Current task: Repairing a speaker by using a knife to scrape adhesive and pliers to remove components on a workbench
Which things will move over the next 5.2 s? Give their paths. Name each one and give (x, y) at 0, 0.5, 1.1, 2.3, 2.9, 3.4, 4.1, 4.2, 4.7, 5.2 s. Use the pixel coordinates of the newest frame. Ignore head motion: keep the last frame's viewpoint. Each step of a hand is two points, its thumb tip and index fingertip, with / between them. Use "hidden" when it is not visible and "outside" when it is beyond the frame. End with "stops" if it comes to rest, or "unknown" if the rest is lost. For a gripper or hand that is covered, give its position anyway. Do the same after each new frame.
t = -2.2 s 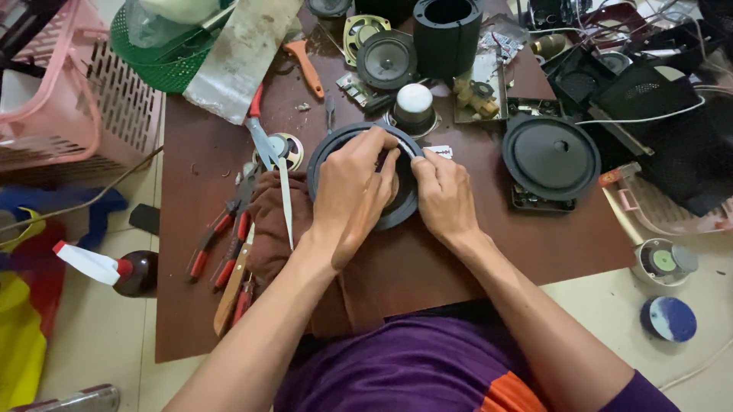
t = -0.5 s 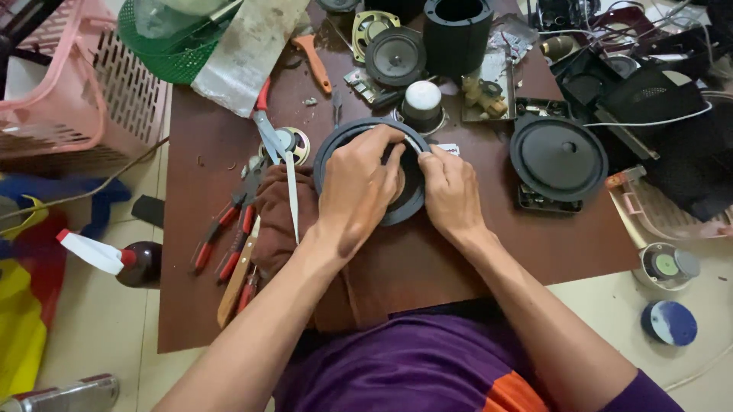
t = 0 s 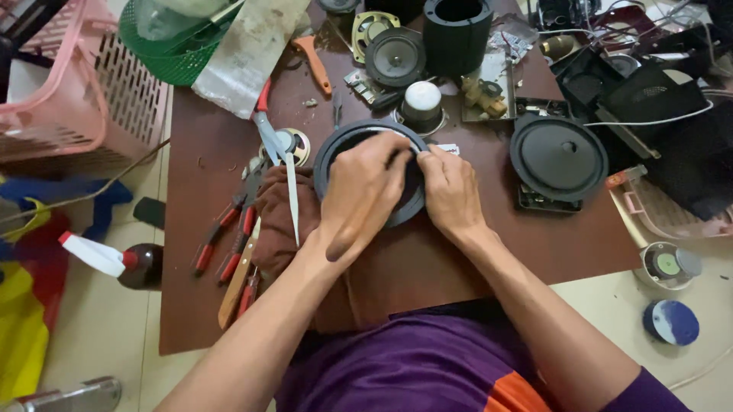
wooden-handled knife: (369, 197) (366, 193) (386, 205) (338, 171) (364, 186) (363, 185) (364, 185) (365, 186) (360, 184) (374, 193)
left hand: (409, 152)/(414, 148) (406, 149)/(411, 144) (412, 145)/(408, 140) (389, 140)/(397, 134) (394, 147)/(402, 141) (393, 144)/(401, 138) (396, 145)/(402, 137) stops

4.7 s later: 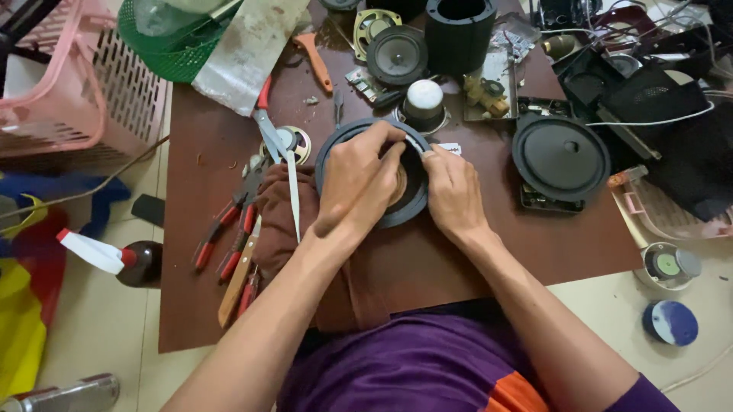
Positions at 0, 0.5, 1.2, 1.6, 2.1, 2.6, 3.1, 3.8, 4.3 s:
wooden-handled knife: (363, 183) (377, 192) (398, 230) (364, 216) (297, 203) (289, 154) (295, 151) (296, 148) (297, 144)
left hand: (398, 146)/(406, 138) (403, 146)/(408, 140) (381, 150)/(400, 146) (371, 120)/(353, 118) (395, 148)/(386, 159) (382, 149)/(383, 147) (393, 146)/(390, 142) (388, 144)/(395, 143) (389, 147)/(398, 144)
right hand: (428, 155)/(421, 176) (429, 157)/(420, 171) (430, 158)/(421, 167) (430, 158)/(420, 170) (427, 157)/(425, 156) (428, 151)/(422, 180) stops

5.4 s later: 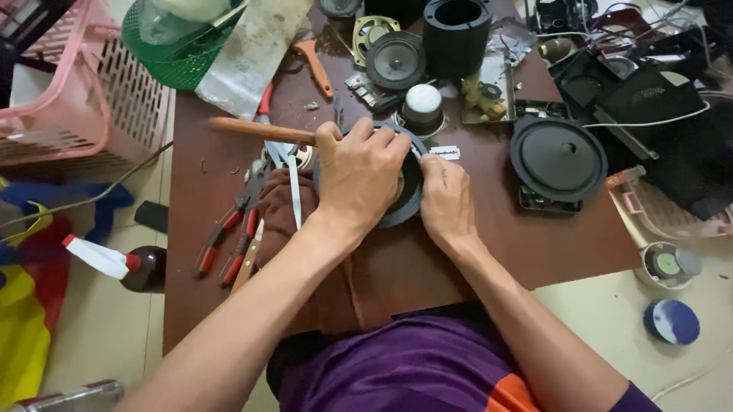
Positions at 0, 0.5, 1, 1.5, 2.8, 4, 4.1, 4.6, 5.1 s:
left hand: (390, 150)/(398, 153) (388, 147)/(396, 149) (384, 139)/(394, 145) (388, 136)/(396, 143) (392, 147)/(399, 153) (395, 148)/(394, 146) (391, 150)/(396, 148) (382, 143)/(388, 141) (380, 149)/(389, 143)
right hand: (427, 157)/(422, 186) (430, 154)/(420, 185) (426, 154)/(422, 186) (428, 154)/(422, 185) (429, 155)/(422, 183) (413, 181)/(419, 164) stops

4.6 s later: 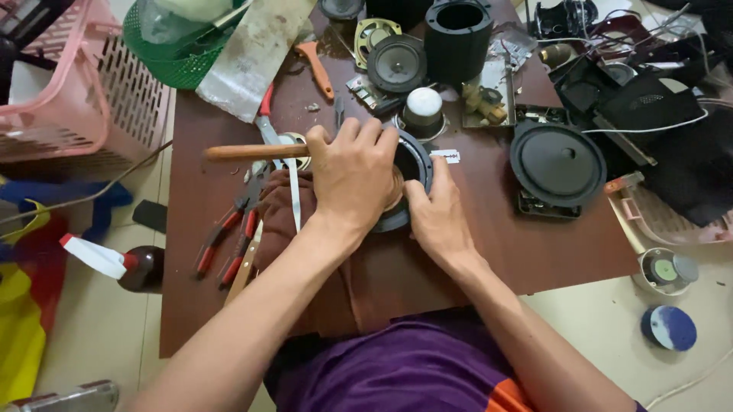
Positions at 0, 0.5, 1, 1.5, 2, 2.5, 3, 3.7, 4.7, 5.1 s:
left hand: (381, 149)/(387, 146) (379, 154)/(388, 148) (386, 155)/(390, 151) (401, 172)/(401, 167) (402, 172)/(395, 170) (384, 144)/(378, 140) (398, 160)/(395, 156) (390, 154)/(389, 157) (403, 159)/(390, 153) (388, 149)/(390, 150)

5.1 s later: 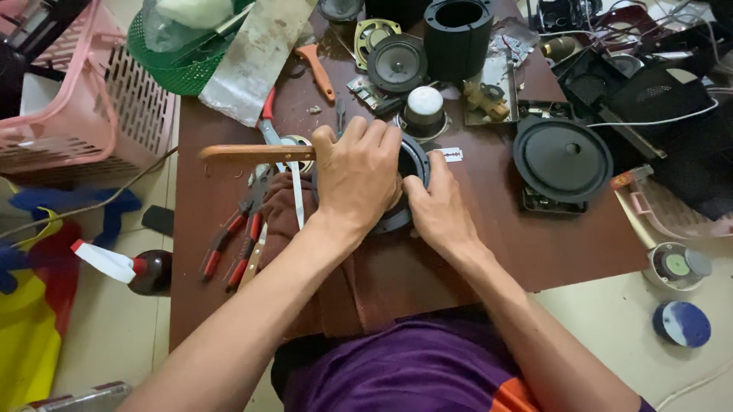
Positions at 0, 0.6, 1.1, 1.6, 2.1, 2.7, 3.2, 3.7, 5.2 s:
wooden-handled knife: (294, 152) (295, 155) (295, 154) (295, 158) (291, 155) (295, 159) (299, 158) (295, 157) (311, 196)
left hand: (389, 147)/(391, 148) (395, 158)/(390, 150) (389, 145)/(391, 146) (385, 148)/(388, 144) (379, 143)/(381, 138) (388, 147)/(385, 142) (393, 156)/(393, 151) (386, 144)/(389, 145) (326, 182)/(332, 173)
right hand: (415, 182)/(419, 172) (415, 182)/(417, 174) (416, 180)/(418, 171) (414, 178)/(417, 170) (414, 180)/(416, 173) (414, 181)/(414, 172) (416, 176)/(416, 170) (410, 181)/(413, 173) (383, 157)/(376, 130)

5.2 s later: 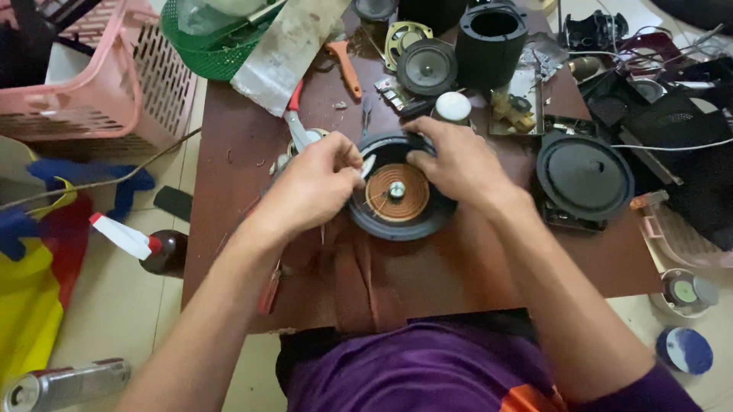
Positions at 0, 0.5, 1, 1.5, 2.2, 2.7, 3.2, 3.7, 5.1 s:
wooden-handled knife: (338, 189) (235, 182) (246, 198) (241, 173) (240, 167) (243, 165) (253, 162) (238, 172) (370, 193)
round speaker frame with copper-colored center: (401, 185) (398, 182) (398, 183) (400, 184) (399, 182) (398, 183) (401, 182) (401, 182) (387, 196)
left hand: (354, 177)/(360, 168) (317, 174)/(324, 165) (332, 167)/(331, 169) (334, 172)/(328, 169) (334, 171)/(332, 168) (336, 164)/(334, 165) (341, 155)/(340, 159) (338, 162)/(329, 167) (400, 158)/(402, 155)
right hand: (410, 157)/(405, 130) (346, 178)/(379, 124) (333, 208)/(394, 120) (333, 218)/(377, 128) (339, 219)/(374, 131) (339, 225)/(370, 134) (344, 224)/(370, 134) (344, 223)/(371, 134) (430, 167)/(426, 182)

